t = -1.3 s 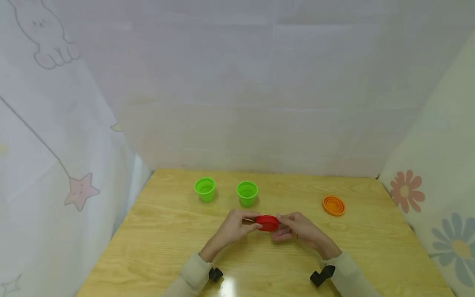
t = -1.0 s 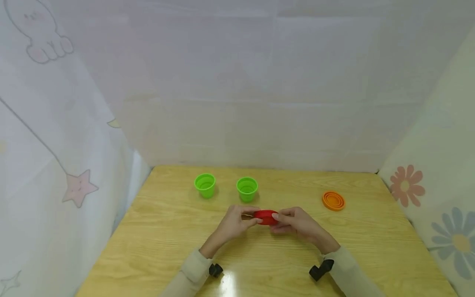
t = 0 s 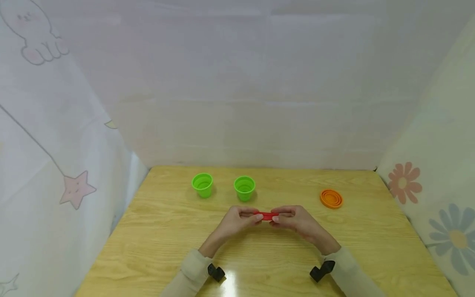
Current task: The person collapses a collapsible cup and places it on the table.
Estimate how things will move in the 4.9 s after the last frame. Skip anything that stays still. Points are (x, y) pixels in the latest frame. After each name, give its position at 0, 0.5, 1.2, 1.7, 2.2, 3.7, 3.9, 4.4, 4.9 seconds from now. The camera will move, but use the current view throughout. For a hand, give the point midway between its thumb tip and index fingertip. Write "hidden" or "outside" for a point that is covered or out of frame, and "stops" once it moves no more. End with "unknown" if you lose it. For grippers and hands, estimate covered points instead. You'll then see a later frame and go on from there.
red collapsible cup: (267, 216) (266, 213) (270, 220) (275, 220) (283, 211) (287, 198) stops
left hand: (254, 215) (253, 211) (259, 218) (259, 219) (267, 208) (272, 193) (272, 193) (265, 196) (238, 189)
right hand: (266, 215) (269, 212) (271, 216) (277, 215) (285, 207) (289, 197) (289, 197) (289, 192) (263, 193)

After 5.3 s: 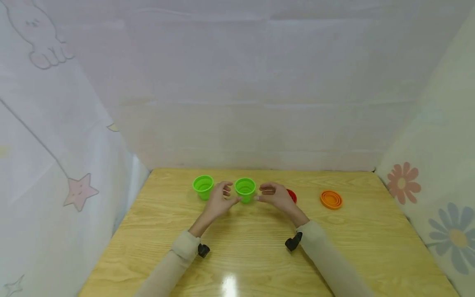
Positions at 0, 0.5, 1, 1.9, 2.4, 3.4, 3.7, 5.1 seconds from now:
green collapsible cup: (245, 190) (245, 189) (246, 190) (260, 212) (262, 220) (265, 227) (264, 227) (267, 225)
left hand: (231, 191) (233, 190) (239, 190) (254, 212) (256, 217) (253, 214) (254, 216) (255, 219)
right hand: (252, 192) (243, 191) (245, 190) (261, 211) (263, 214) (264, 222) (263, 222) (265, 218)

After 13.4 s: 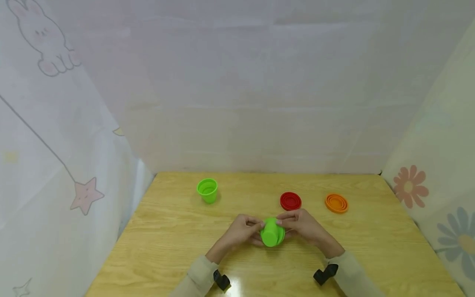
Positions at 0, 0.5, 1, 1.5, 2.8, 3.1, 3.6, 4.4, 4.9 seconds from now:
left hand: (260, 227) (259, 228) (257, 224) (256, 218) (259, 223) (255, 217) (258, 222) (259, 220) (258, 224)

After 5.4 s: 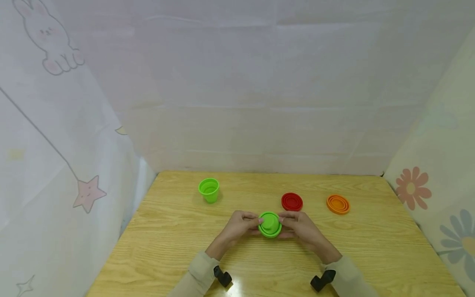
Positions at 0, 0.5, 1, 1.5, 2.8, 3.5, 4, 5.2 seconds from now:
green collapsible cup: (270, 224) (270, 235) (268, 230) (264, 224) (266, 234) (266, 234) (264, 234) (264, 227)
right hand: (270, 219) (268, 224) (267, 221) (265, 219) (265, 225) (264, 224) (261, 226) (266, 223)

